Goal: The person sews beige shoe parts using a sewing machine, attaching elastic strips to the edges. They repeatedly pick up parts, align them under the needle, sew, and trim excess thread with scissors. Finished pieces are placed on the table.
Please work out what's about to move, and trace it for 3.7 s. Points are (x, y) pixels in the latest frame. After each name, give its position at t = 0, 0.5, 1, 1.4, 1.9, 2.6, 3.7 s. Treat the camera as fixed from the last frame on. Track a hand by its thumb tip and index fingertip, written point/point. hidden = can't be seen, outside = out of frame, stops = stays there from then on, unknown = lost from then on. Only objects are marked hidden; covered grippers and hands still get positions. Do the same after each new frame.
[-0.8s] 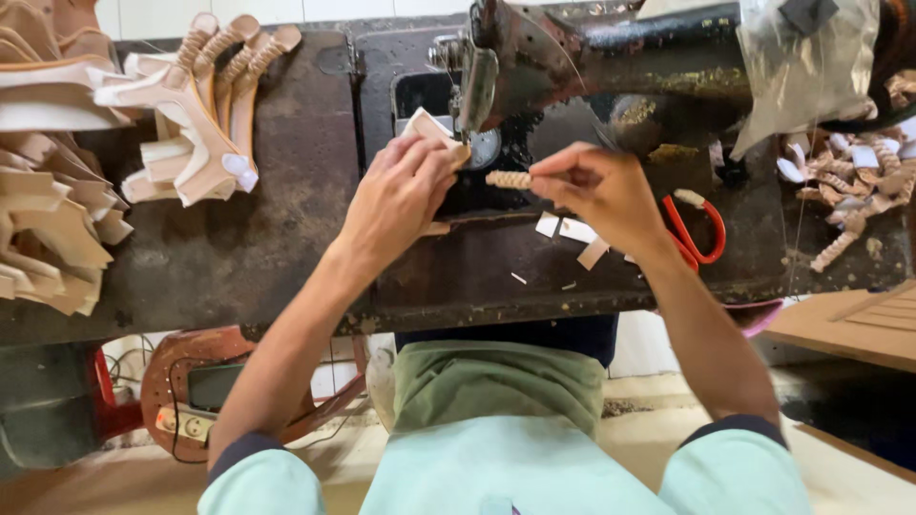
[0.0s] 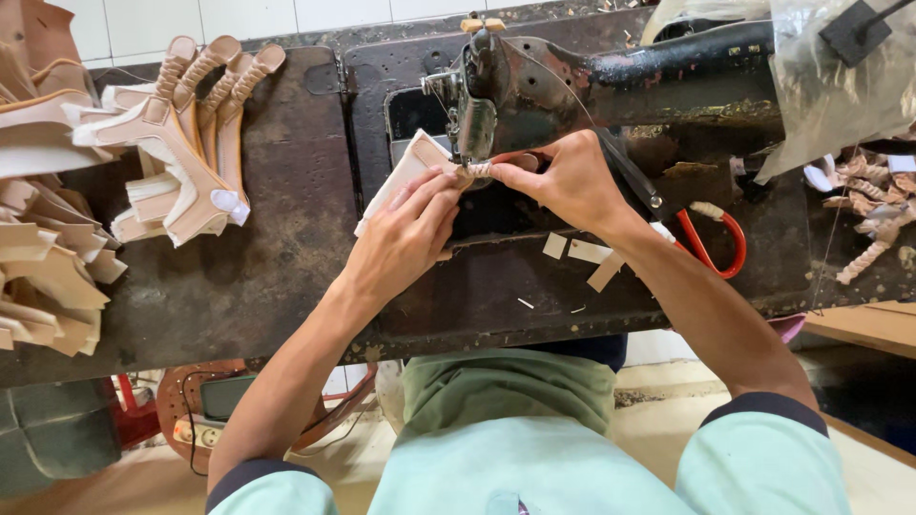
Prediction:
beige shoe upper piece: (409, 175) (408, 176) (410, 173) (409, 174) (406, 176) (403, 173) (428, 157)
left hand: (453, 214)/(457, 190) (446, 232)/(463, 171) (448, 245)/(468, 174) (447, 215)/(464, 172) (450, 218)/(463, 170) (444, 227)/(461, 169) (445, 178)/(442, 153)
right hand: (499, 173)/(502, 157) (886, 77)/(897, 56) outside (598, 195)/(595, 198) (508, 170)/(504, 156) (524, 177)/(538, 160) (513, 168)/(504, 150)

